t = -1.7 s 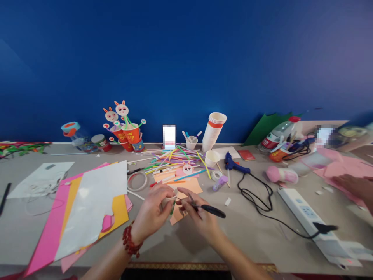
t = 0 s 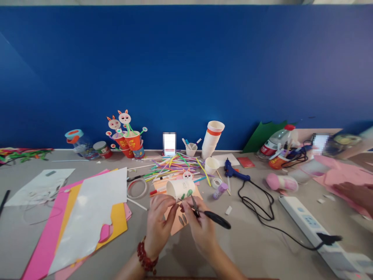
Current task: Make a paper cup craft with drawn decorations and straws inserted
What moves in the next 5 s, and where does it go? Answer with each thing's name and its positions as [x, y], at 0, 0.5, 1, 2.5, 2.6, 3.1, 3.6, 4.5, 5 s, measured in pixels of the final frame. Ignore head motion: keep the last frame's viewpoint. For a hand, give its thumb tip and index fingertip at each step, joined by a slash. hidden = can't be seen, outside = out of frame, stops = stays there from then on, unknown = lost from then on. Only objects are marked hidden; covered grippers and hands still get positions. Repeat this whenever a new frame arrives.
white paper cup with green print: [181, 189] [181, 188] [176, 185] [169, 198] [170, 199] [173, 216] [174, 219] [173, 217] [174, 223]
black-handled scissors: [203, 214] [199, 230] [204, 213] [208, 217] [209, 218] [207, 220] [209, 226] [206, 216] [205, 234]
left hand: [176, 205]/[178, 205] [174, 200]/[173, 199] [176, 203]/[175, 204] [154, 207]/[170, 189] [143, 195]/[168, 184] [176, 215]/[180, 190] [176, 215]/[179, 193] [177, 213]/[177, 192] [175, 211]/[175, 210]
right hand: [187, 204]/[183, 208] [183, 209]/[178, 210] [186, 204]/[183, 206] [188, 208]/[185, 211] [189, 210]/[186, 215] [189, 212]/[185, 218] [190, 214]/[185, 218] [189, 209]/[186, 214] [186, 217]/[183, 218]

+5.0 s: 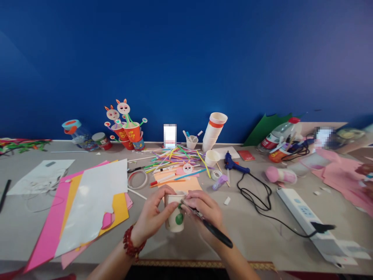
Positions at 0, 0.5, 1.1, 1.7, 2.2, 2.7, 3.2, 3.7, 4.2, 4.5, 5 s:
white paper cup with green print: [175, 212] [176, 215] [176, 200] [179, 197] [179, 194] [181, 194] [181, 199] [183, 209] [180, 210] [183, 213] [180, 220]
black-handled scissors: [206, 223] [204, 232] [207, 213] [207, 210] [207, 206] [207, 207] [207, 212] [206, 222] [207, 239] [215, 198] [207, 199]
left hand: [176, 201]/[176, 200] [179, 200]/[178, 199] [179, 204]/[183, 205] [177, 198]/[178, 200] [177, 198]/[177, 200] [177, 199]/[177, 197] [176, 199]/[179, 201] [177, 200]/[178, 209] [174, 197]/[175, 203] [175, 198]/[175, 206] [182, 207]/[180, 205]
right hand: [187, 207]/[184, 208] [188, 206]/[186, 209] [189, 204]/[189, 212] [189, 201]/[186, 204] [189, 197]/[188, 201] [191, 198]/[189, 201] [189, 200]/[185, 204] [188, 204]/[183, 209] [191, 209]/[187, 212] [200, 199]/[201, 205] [194, 198]/[194, 202]

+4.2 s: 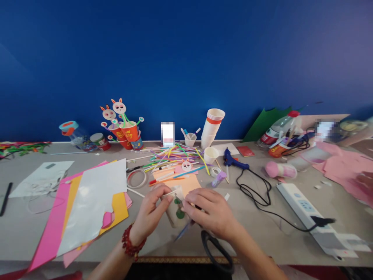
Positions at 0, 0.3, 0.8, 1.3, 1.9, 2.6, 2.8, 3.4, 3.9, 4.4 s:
white paper cup with green print: [177, 208] [180, 211] [177, 218] [176, 217] [176, 217] [176, 215] stops
black-handled scissors: [203, 236] [212, 195] [204, 196] [203, 196] [203, 197] [205, 194] stops
left hand: [171, 195]/[172, 201] [172, 197]/[172, 204] [179, 205]/[177, 203] [178, 205]/[179, 206] [177, 203]/[178, 204] [177, 199]/[175, 200] [176, 198]/[175, 199] [179, 203]/[178, 201] stops
right hand: [188, 207]/[184, 210] [197, 197]/[198, 203] [191, 195]/[191, 200] [189, 196]/[190, 201] [190, 197]/[190, 201] [193, 193]/[194, 199] stops

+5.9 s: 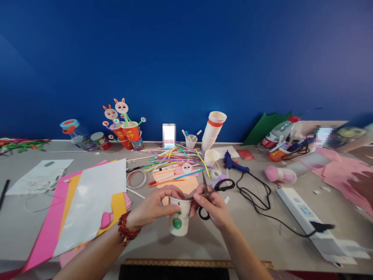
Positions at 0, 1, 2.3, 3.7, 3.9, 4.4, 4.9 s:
white paper cup with green print: [180, 215] [179, 213] [178, 214] [178, 210] [178, 204] [177, 197] [175, 194]
black-handled scissors: [209, 196] [210, 197] [206, 241] [204, 241] [202, 238] [211, 223] [208, 211]
left hand: [182, 208]/[181, 206] [181, 203]/[180, 205] [178, 202]/[176, 208] stops
right hand: [195, 195]/[196, 199] [196, 196]/[198, 201] [190, 213]/[184, 213] [189, 212]/[182, 211] [188, 213]/[180, 208] [190, 209]/[184, 204] [187, 204]/[182, 201]

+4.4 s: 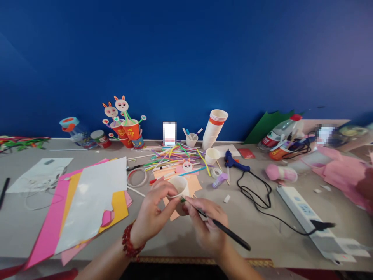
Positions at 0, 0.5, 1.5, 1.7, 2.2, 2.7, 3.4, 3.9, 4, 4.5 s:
white paper cup with green print: [179, 195] [176, 192] [180, 191] [184, 205] [187, 213] [184, 211] [180, 201] [178, 196] [177, 195] [179, 193]
black-handled scissors: [213, 222] [210, 209] [211, 207] [228, 212] [211, 224] [201, 229] [199, 229] [204, 226] [206, 226] [209, 223]
left hand: [178, 197]/[179, 202] [178, 200]/[181, 204] [177, 197]/[177, 201] [175, 197]/[175, 202] [182, 200]/[183, 202] [183, 202]/[186, 201] stops
right hand: [191, 208]/[186, 203] [189, 203]/[184, 200] [196, 198]/[194, 198] [209, 198]/[204, 189] [197, 201]/[191, 196] [196, 202]/[189, 199] [192, 203]/[188, 202] [191, 202]/[190, 205] stops

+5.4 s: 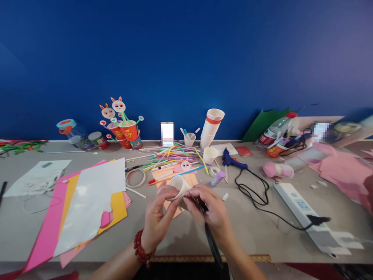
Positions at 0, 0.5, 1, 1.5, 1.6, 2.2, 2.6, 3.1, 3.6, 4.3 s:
white paper cup with green print: [180, 192] [179, 194] [184, 201] [187, 213] [187, 215] [186, 231] [183, 222] [176, 195] [175, 194] [177, 190]
black-handled scissors: [206, 222] [207, 223] [212, 223] [216, 231] [217, 233] [220, 242] [217, 236] [205, 232] [203, 232] [206, 217]
left hand: [177, 200]/[180, 200] [177, 201]/[180, 201] [181, 202]/[182, 205] [183, 208]/[182, 213] [184, 208]/[182, 214] [184, 214]/[181, 218] [185, 217]/[182, 217] [181, 205]/[184, 209] [180, 202]/[184, 206] [184, 196]/[188, 199]
right hand: [188, 199]/[186, 201] [185, 200]/[185, 202] [188, 206]/[187, 209] [192, 214]/[190, 218] [194, 215]/[191, 219] [195, 219]/[191, 226] [191, 217]/[190, 220] [190, 208]/[187, 210] [189, 207]/[184, 206] [188, 197]/[190, 200]

